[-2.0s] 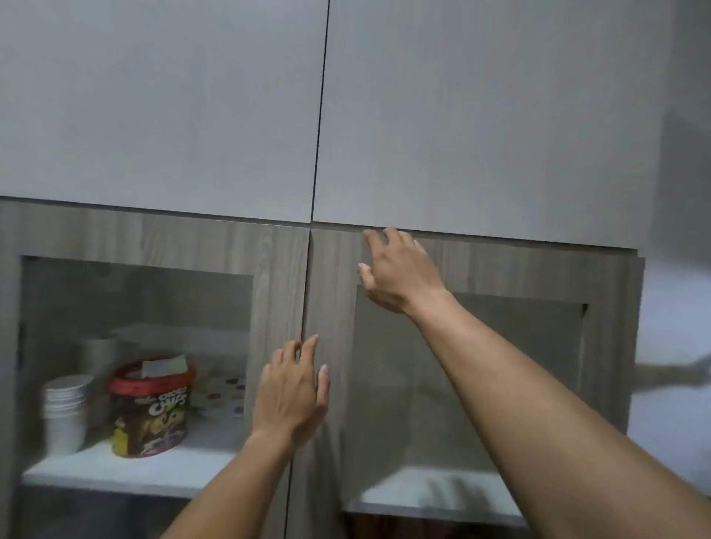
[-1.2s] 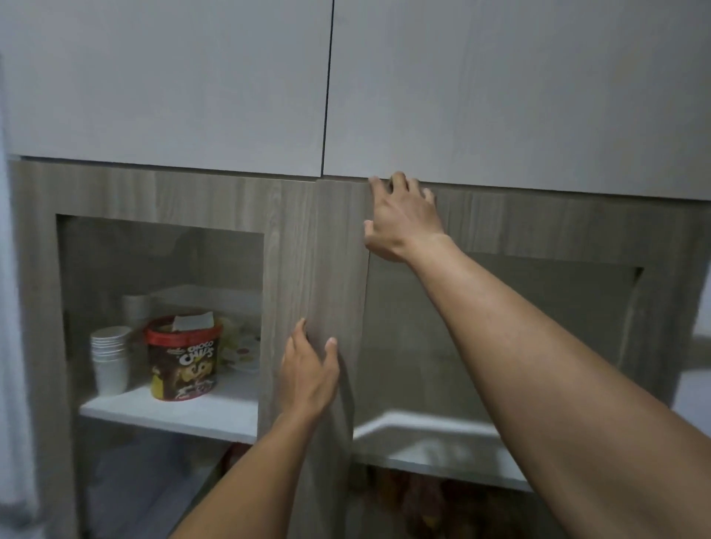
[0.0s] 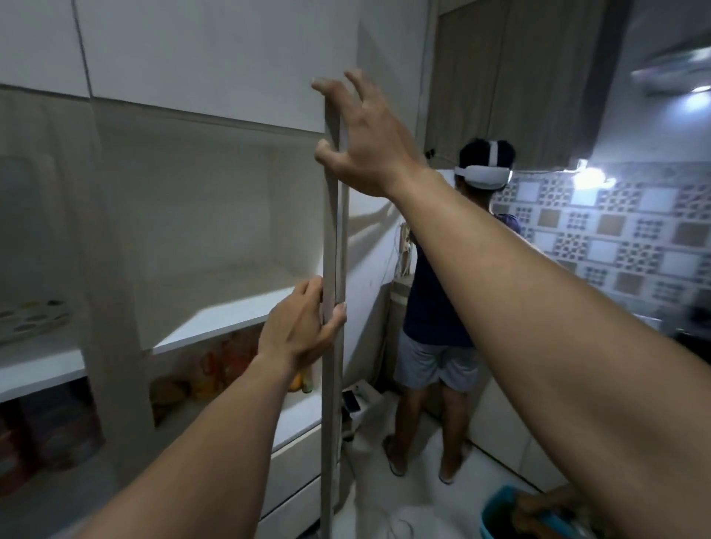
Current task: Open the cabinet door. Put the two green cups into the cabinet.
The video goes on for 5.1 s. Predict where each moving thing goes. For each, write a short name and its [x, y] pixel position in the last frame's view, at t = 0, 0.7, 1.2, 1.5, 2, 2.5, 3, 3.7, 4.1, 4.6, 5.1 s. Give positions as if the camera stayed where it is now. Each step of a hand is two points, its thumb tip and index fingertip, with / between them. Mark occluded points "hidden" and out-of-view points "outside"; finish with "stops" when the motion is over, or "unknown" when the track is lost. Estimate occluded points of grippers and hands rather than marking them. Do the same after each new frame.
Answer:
wood-framed glass cabinet door: [336, 339] [423, 329] [441, 310] [445, 300] [455, 282] stops
left hand: [343, 300]/[328, 299] [531, 294]/[479, 236] [567, 281]/[528, 230] [572, 276]/[539, 228] [572, 271]/[556, 226] [484, 243]/[478, 210] [282, 257]/[267, 228] outside outside outside outside
right hand: [321, 143]/[320, 82] [539, 159]/[539, 116] [580, 187]/[578, 138] [586, 195]/[583, 151] [574, 202]/[581, 165] [511, 199]/[509, 165] [317, 235]/[315, 203] outside outside outside outside

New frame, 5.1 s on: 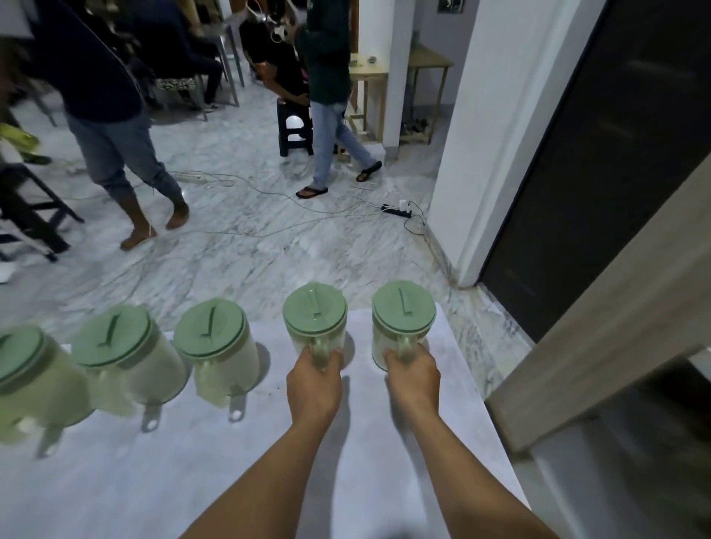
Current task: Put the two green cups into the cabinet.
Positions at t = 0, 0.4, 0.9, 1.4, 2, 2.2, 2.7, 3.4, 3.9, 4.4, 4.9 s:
green lidded cup: [402, 323] [402, 321] [471, 301] hidden hidden hidden hidden hidden hidden hidden hidden
green lidded cup: [315, 323] [318, 306] [340, 243] hidden hidden hidden hidden hidden hidden hidden hidden
left hand: [334, 349]/[328, 355] [329, 323]/[327, 337] [349, 262]/[344, 286] unknown
right hand: [387, 351]/[392, 351] [397, 334]/[396, 339] [466, 308]/[460, 323] unknown

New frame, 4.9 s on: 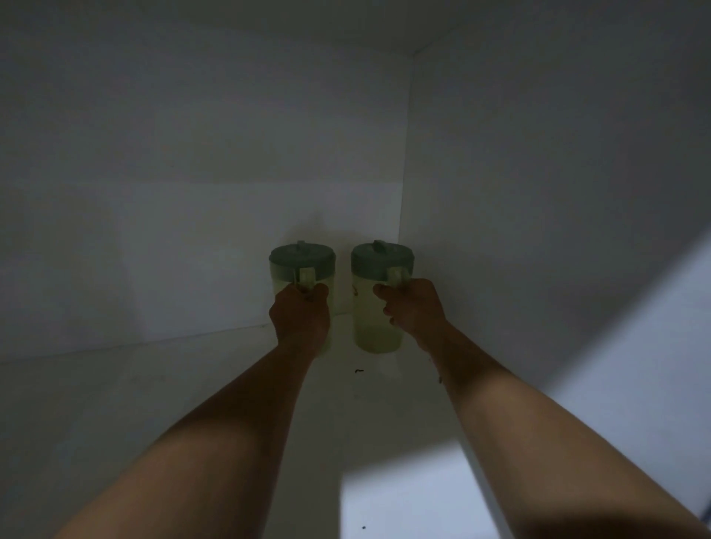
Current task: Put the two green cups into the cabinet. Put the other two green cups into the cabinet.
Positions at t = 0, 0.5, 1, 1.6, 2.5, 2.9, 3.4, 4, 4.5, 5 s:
left hand: [318, 283]/[314, 297] [339, 290]/[288, 298] [322, 288]/[273, 252] unknown
right hand: [370, 289]/[379, 297] [370, 290]/[412, 282] [389, 292]/[425, 253] unknown

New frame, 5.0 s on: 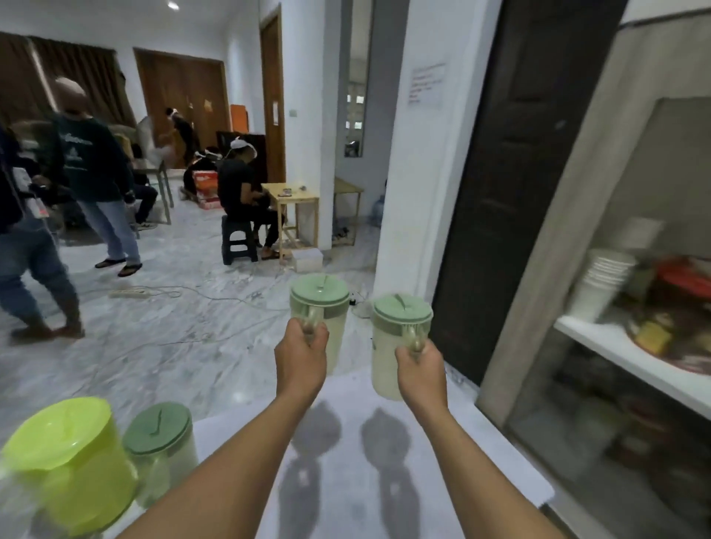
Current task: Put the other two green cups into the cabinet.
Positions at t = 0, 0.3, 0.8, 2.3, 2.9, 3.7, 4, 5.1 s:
green lidded cup: [400, 346] [571, 381] hidden hidden hidden outside hidden hidden
green lidded cup: [319, 322] [429, 316] outside hidden outside outside outside outside
left hand: [319, 321]/[315, 333] [431, 307]/[428, 320] outside unknown
right hand: [402, 353]/[405, 360] [550, 368]/[548, 375] unknown

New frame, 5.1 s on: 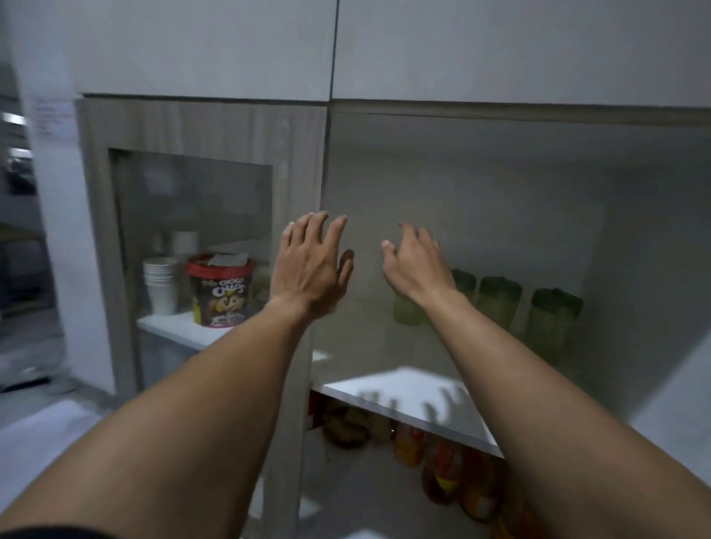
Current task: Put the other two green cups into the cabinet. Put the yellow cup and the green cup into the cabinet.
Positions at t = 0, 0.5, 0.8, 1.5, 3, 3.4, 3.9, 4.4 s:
green lidded cup: hidden hidden outside outside outside outside outside [32, 414]
left hand: [349, 251]/[339, 217] [76, 281]/[44, 228] outside outside unknown
right hand: [388, 241]/[403, 227] [150, 261]/[173, 216] outside outside outside outside outside [8, 402]/[14, 416]

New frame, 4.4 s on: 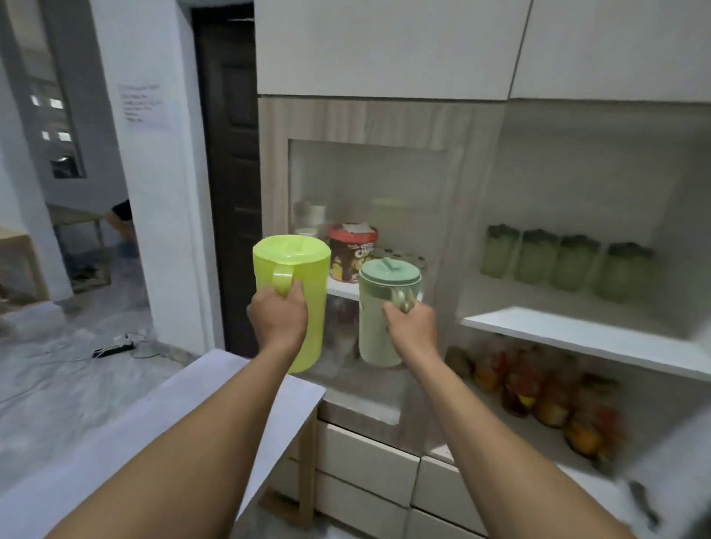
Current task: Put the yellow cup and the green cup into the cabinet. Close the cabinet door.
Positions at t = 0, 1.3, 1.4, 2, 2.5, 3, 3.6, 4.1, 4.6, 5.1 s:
green lidded cup: [389, 312] [701, 314] [697, 298] [617, 280] [592, 267] [581, 267] [581, 266] [581, 266] [581, 266] hidden
large yellow lidded cup: [291, 302] [568, 286] [571, 278] [550, 261] [539, 253] [537, 251] [532, 248] [532, 248] hidden hidden
left hand: [294, 278]/[295, 305] [574, 259]/[579, 285] [578, 253]/[583, 278] [552, 240]/[556, 257] [542, 239]/[542, 255] [548, 239]/[533, 246] [600, 225]/[577, 215] [697, 225]/[691, 209] outside unknown
right hand: [385, 304]/[384, 313] [704, 302]/[700, 312] [698, 289]/[697, 299] [617, 267]/[614, 271] [590, 264]/[591, 272] [571, 263]/[577, 272] [626, 256]/[642, 256] outside outside unknown

